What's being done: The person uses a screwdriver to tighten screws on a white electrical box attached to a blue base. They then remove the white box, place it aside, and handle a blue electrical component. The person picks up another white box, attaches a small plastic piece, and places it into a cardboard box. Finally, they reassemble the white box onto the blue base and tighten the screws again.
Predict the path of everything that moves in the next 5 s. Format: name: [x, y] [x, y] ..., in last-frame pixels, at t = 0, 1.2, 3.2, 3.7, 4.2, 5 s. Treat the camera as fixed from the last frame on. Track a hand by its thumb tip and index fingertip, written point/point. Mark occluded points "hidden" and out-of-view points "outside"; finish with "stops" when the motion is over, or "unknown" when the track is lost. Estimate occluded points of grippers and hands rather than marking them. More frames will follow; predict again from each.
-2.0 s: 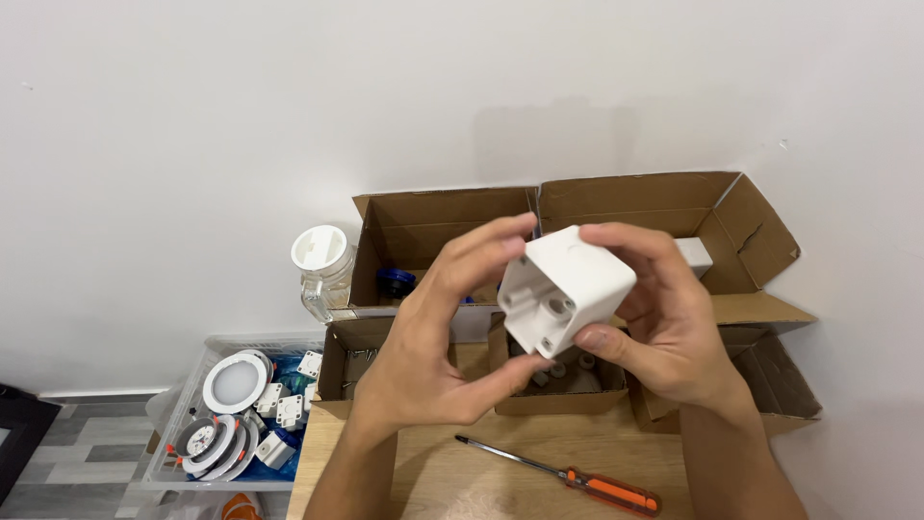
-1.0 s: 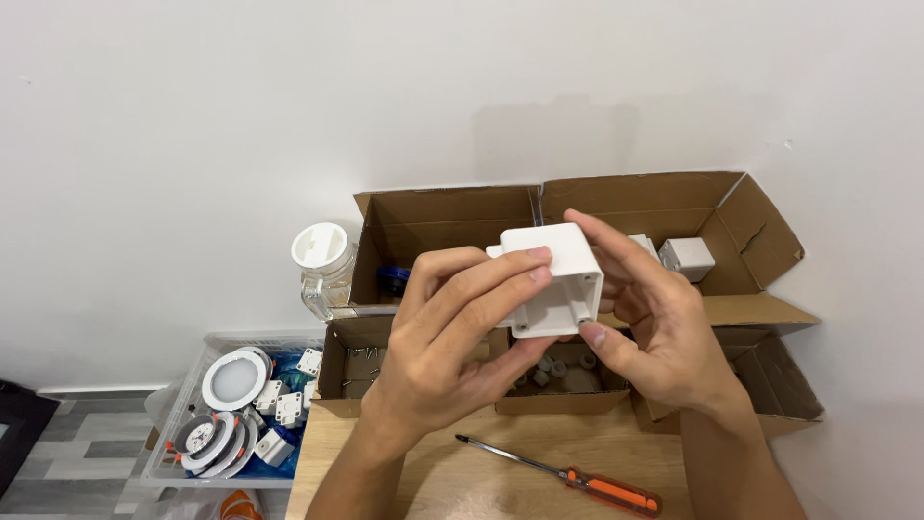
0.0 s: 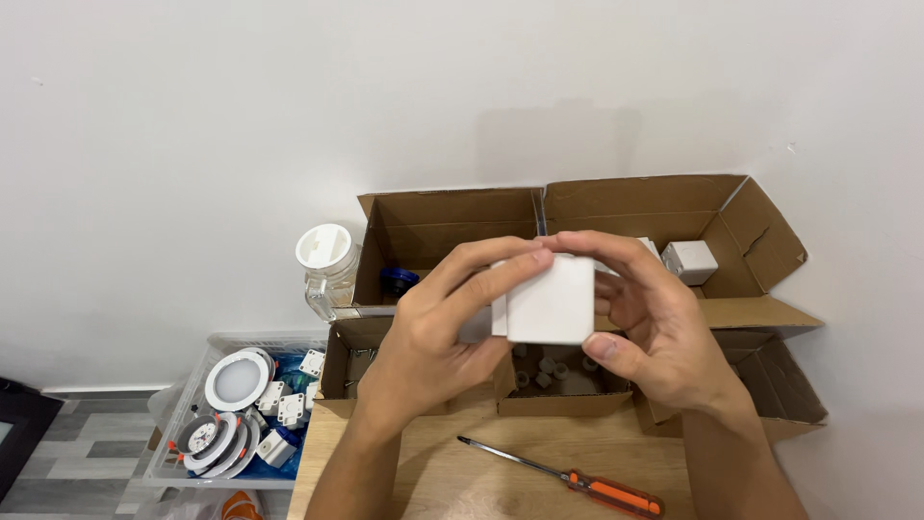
hollow white plastic box: [547, 299] [541, 278] hidden hidden hidden hidden
white electrical box with blue base: [277, 448] [277, 448] hidden hidden [257, 429] [466, 317]
left hand: [505, 306]/[542, 259] [522, 325]/[535, 245] [257, 305]/[246, 287] [289, 442]/[273, 425] [281, 439]/[268, 423] [475, 353]/[448, 268]
right hand: [586, 338]/[563, 243] [539, 349]/[556, 229] unknown

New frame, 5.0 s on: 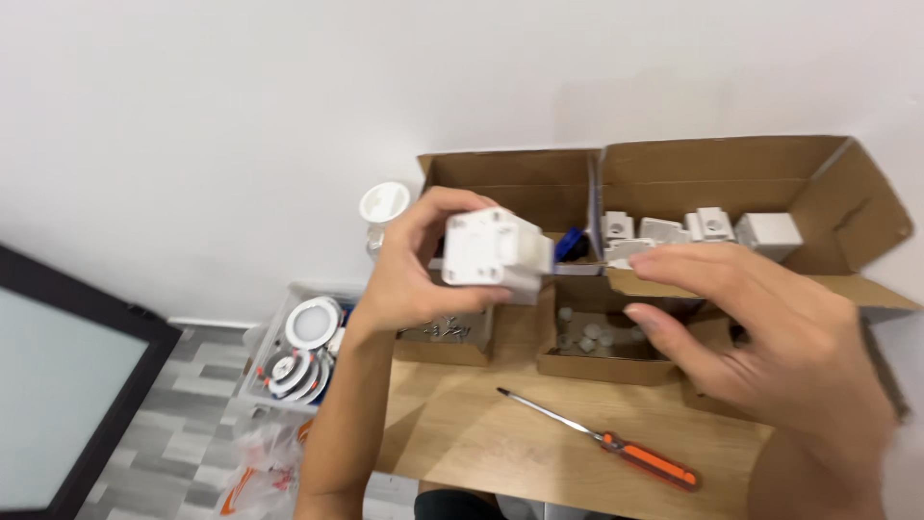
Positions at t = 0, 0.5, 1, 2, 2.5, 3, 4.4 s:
white electrical box with blue base: [495, 253] [574, 249] [562, 249] [556, 244] [557, 243] [534, 258] [492, 422]
orange-handled screwdriver: [606, 439] [606, 439] [606, 439] [606, 439] [606, 439] [606, 439] [685, 467]
small translucent plastic cap: [541, 254] hidden hidden [607, 247] [631, 238] [607, 282] hidden
left hand: [509, 296]/[488, 212] [588, 305]/[574, 215] [580, 298]/[566, 215] [572, 290]/[557, 209] [569, 288]/[555, 207] [532, 293]/[558, 223] [524, 457]/[519, 411]
right hand: [636, 300]/[643, 268] [632, 247]/[612, 253] [635, 261]/[616, 258] [605, 288]/[611, 251] [640, 245]/[641, 231] [623, 292]/[609, 258] [729, 500]/[727, 479]

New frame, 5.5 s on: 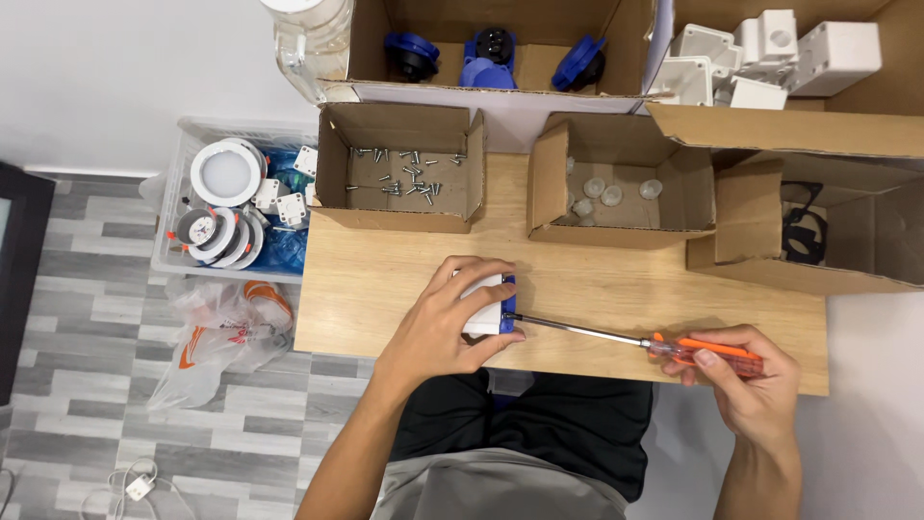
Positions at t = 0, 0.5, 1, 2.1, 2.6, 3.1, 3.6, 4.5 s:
right hand: [699, 356]/[695, 344] [707, 340]/[688, 344] [685, 365]/[688, 352] [700, 340]/[679, 337] [707, 337]/[674, 335] [681, 369]/[684, 317] [687, 371]/[701, 337] [701, 354]/[687, 337]

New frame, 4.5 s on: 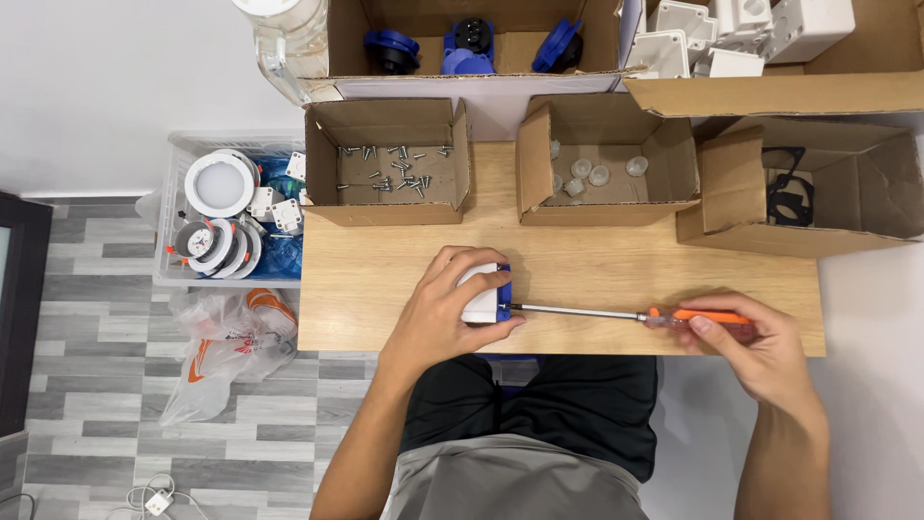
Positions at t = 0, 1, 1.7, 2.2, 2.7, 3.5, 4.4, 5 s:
white electrical box with blue base: [485, 293] [485, 295] [481, 310] [481, 310] [480, 305] [511, 298] [519, 299] [519, 298]
orange-handled screwdriver: [647, 316] [648, 327] [665, 325] [682, 303] [715, 307] [686, 328] [675, 331] [675, 326]
left hand: [527, 317]/[507, 279] [526, 320]/[508, 281] [501, 320]/[509, 318] [428, 236]/[433, 240] [510, 338]/[495, 260] [544, 323]/[529, 296] [545, 317]/[542, 298] [528, 312]/[542, 298]
right hand: [696, 324]/[682, 310] [698, 336]/[682, 323] [716, 358]/[727, 358] [732, 331]/[739, 310] [781, 330]/[765, 318] [771, 341]/[758, 334] [760, 333]/[732, 328] [731, 348]/[739, 341]

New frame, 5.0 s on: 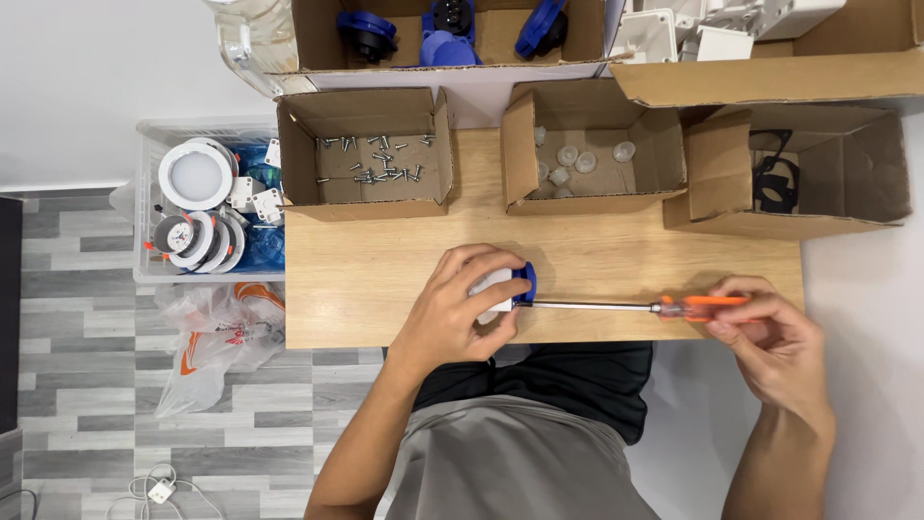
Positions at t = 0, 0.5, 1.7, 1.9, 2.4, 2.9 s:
right hand: [715, 328]/[723, 321] [713, 317]/[700, 304] [711, 312]/[695, 304] [711, 329]/[718, 313] [712, 319]/[700, 304] [723, 306]/[689, 297]

